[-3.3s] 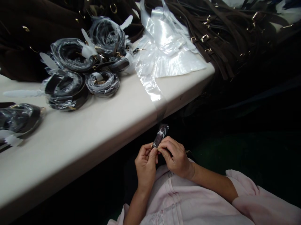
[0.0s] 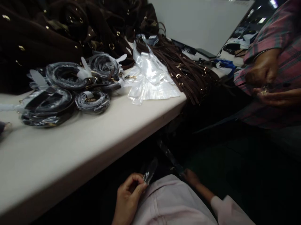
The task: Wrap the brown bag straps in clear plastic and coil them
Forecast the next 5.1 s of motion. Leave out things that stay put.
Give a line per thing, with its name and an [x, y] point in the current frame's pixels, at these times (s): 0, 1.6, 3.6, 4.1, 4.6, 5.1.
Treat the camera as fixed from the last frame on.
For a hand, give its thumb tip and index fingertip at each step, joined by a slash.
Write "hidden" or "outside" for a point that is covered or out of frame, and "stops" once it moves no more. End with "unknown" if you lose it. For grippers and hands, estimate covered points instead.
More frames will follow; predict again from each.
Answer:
brown strap with gold buckle: [150, 171] [147, 159] hidden [160, 137] [154, 140] [160, 132]
clear plastic sleeve: [168, 154] [148, 157] hidden [171, 124] [178, 121] [179, 116]
left hand: [147, 183]/[143, 187] [148, 170]/[143, 160] unknown

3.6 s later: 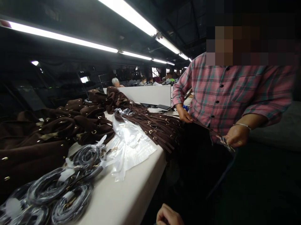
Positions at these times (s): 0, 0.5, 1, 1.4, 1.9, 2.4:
brown strap with gold buckle: hidden [151, 217] outside [144, 214] [138, 192] [143, 192]
clear plastic sleeve: hidden [157, 189] [161, 181] [158, 179] [145, 193] [151, 181]

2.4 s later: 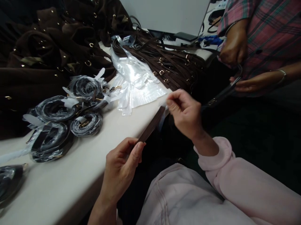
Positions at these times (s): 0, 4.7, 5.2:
brown strap with gold buckle: [151, 126] hidden [153, 187]
clear plastic sleeve: [163, 117] hidden [153, 187]

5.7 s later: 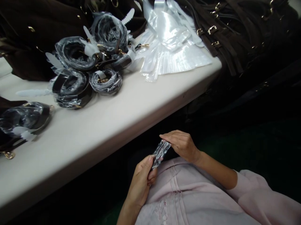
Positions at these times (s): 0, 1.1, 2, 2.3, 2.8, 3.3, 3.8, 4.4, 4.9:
brown strap with gold buckle: [160, 153] [144, 151] [148, 148] [138, 142] [145, 145] [148, 148] [146, 142] [141, 142] [149, 146]
clear plastic sleeve: [160, 153] [144, 151] [148, 148] [133, 142] [145, 145] [148, 148] [145, 141] [141, 142] [147, 144]
left hand: [151, 157]/[160, 161] [132, 152]/[136, 152] [151, 152]/[151, 144] [138, 143]/[139, 136] [150, 148]/[152, 140] [153, 154]/[157, 148] [147, 143]/[149, 136] [143, 141]/[137, 132] [150, 150]/[150, 140]
right hand: [167, 139]/[160, 137] [156, 155]/[153, 158] [152, 147]/[151, 157] [151, 152]/[145, 156] [149, 148]/[151, 159] [150, 153]/[151, 165] [149, 155]/[155, 168] [150, 154]/[148, 162] [153, 154]/[153, 165]

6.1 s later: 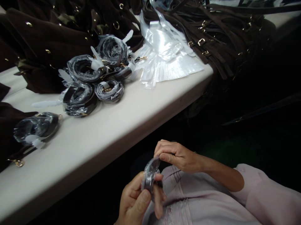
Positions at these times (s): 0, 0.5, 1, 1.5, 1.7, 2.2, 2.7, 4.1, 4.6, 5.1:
brown strap with gold buckle: [150, 174] [124, 154] [149, 157] [160, 173] [151, 176] [125, 151] [157, 156] [149, 151] [149, 173] [128, 145]
clear plastic sleeve: [150, 174] [122, 153] [149, 157] [160, 173] [151, 176] [125, 151] [157, 156] [149, 151] [149, 173] [128, 145]
left hand: [146, 192]/[159, 176] [127, 160]/[124, 141] [152, 166]/[152, 152] [160, 185]/[168, 173] [145, 189]/[159, 168] [124, 162]/[122, 139] [160, 169]/[164, 163] [151, 161]/[152, 152] [142, 191]/[152, 165] [132, 152]/[128, 136]
right hand: [160, 157]/[154, 163] [152, 165]/[147, 167] [158, 172]/[163, 168] [158, 160]/[163, 165] [155, 158]/[153, 162] [152, 175]/[152, 180] [160, 161]/[163, 152] [163, 169]/[163, 161] [155, 149]/[160, 160] [147, 163]/[146, 164]

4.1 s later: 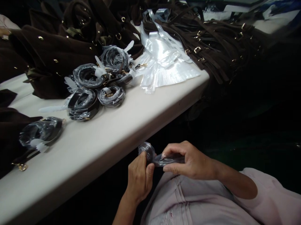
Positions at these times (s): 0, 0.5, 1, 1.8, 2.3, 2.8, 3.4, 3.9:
brown strap with gold buckle: [150, 154] [149, 175] [129, 148] [139, 147] [145, 151] [153, 167] [153, 179] [129, 153]
clear plastic sleeve: [150, 154] [149, 175] [129, 148] [139, 147] [145, 151] [153, 167] [153, 179] [129, 153]
left hand: [151, 164]/[152, 155] [142, 192]/[152, 168] [133, 154]/[129, 139] [146, 156]/[146, 145] [146, 157]/[149, 157] [156, 177]/[153, 178] [144, 188]/[164, 185] [121, 162]/[129, 147]
right hand: [163, 171]/[163, 163] [155, 152]/[160, 163] [148, 166]/[147, 167] [158, 158]/[150, 173] [164, 170]/[158, 191] [167, 155]/[160, 151] [162, 164]/[168, 170] [154, 167]/[148, 161]

